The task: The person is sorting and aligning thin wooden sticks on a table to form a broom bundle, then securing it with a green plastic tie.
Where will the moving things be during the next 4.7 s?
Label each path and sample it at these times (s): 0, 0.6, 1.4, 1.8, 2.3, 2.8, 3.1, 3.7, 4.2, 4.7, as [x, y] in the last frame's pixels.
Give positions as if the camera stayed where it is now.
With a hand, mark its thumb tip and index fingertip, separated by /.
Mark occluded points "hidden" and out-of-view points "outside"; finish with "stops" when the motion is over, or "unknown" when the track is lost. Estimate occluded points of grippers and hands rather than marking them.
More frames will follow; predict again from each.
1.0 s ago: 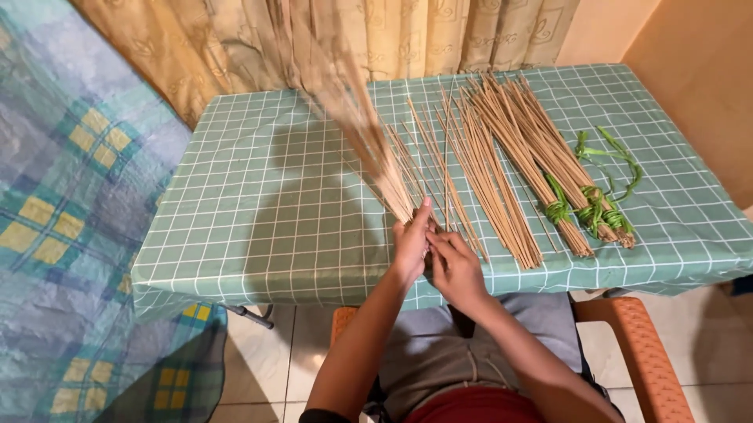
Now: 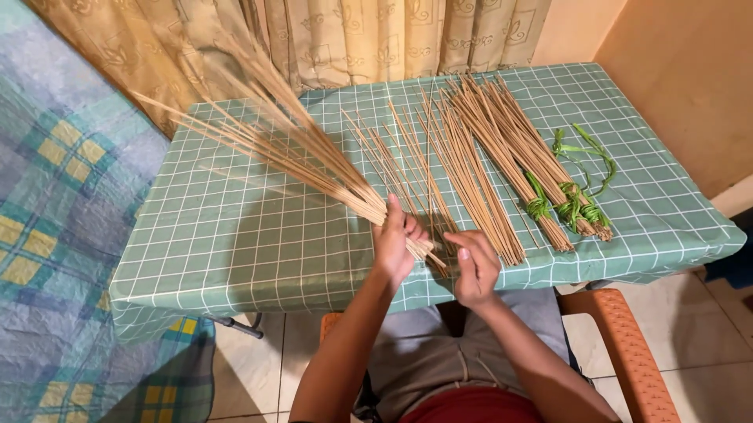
fanned bundle of thin wooden sticks: [312, 165] [374, 153] [364, 147] [361, 146] [357, 146] [342, 149] [337, 148] [326, 158] [330, 156] [308, 163]
thin wooden stick: hidden hidden [432, 189] [453, 176] [398, 178] [369, 172] hidden hidden hidden hidden
left hand: [385, 197]/[406, 227] [376, 194]/[414, 211] [370, 201]/[406, 219] [370, 202]/[406, 220] [394, 199]/[413, 215] [418, 204]/[413, 226] [416, 206]/[409, 220] [404, 202]/[401, 224] [416, 202]/[417, 239] [391, 201]/[391, 232]
right hand: [464, 248]/[443, 237] [450, 234]/[440, 228] [476, 227]/[468, 218] [501, 219]/[496, 206] [445, 250]/[438, 250] [426, 256]/[423, 249] [424, 259]/[421, 250] [425, 258]/[422, 249] [435, 243]/[422, 233] [486, 236]/[500, 225]

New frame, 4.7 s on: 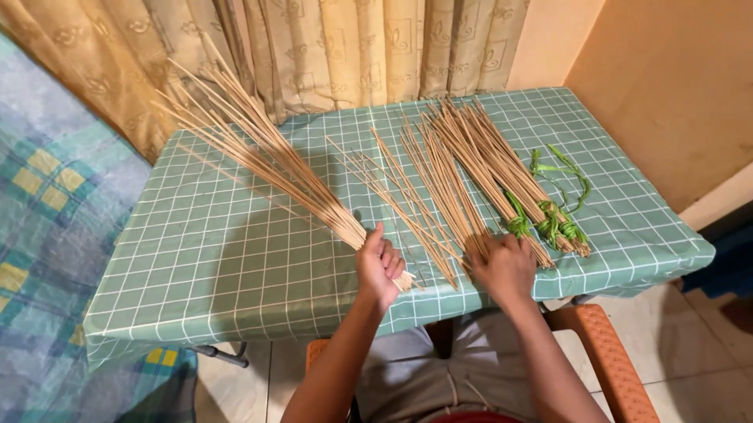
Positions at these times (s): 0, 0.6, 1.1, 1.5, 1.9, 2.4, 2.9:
fanned bundle of thin wooden sticks: [294, 188] [301, 186] [320, 170] [319, 177] [274, 192] [297, 193] [322, 182]
thin wooden stick: hidden [470, 191] [358, 190] hidden hidden hidden hidden
left hand: [377, 223]/[377, 254] [378, 223]/[383, 250] [393, 222]/[407, 240] [397, 225]/[401, 254] [350, 216]/[363, 252] [392, 223]/[397, 262] [418, 235]/[415, 266]
right hand: [472, 254]/[484, 243] [510, 238]/[503, 219] [417, 279]/[409, 264] [417, 278]/[407, 266] [453, 265]/[429, 275] [460, 267]/[426, 267] [440, 256]/[422, 259]

